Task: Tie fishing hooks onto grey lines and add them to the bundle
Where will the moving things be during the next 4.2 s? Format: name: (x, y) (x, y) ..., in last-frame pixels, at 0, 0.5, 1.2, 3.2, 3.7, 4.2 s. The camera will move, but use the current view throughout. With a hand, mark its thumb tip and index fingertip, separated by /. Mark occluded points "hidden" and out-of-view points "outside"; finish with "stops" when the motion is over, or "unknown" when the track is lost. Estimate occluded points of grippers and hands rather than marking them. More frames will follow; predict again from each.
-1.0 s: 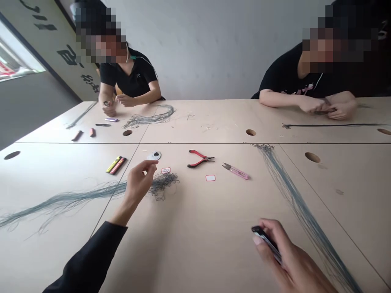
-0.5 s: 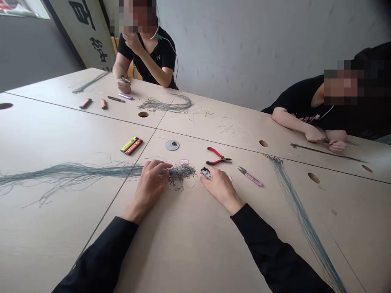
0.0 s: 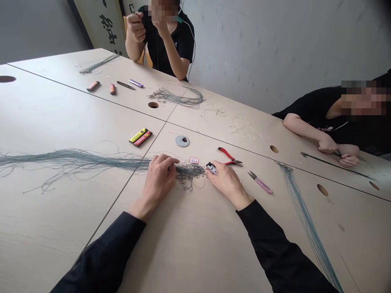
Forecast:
black and white lighter: (211, 168) (213, 172) (219, 172) hidden hidden outside
left hand: (172, 165)/(181, 164) (172, 164)/(181, 164) (175, 165)/(182, 165) (193, 193)/(202, 188) outside outside
right hand: (208, 171)/(208, 172) (209, 175)/(210, 177) (215, 175)/(221, 179) unknown

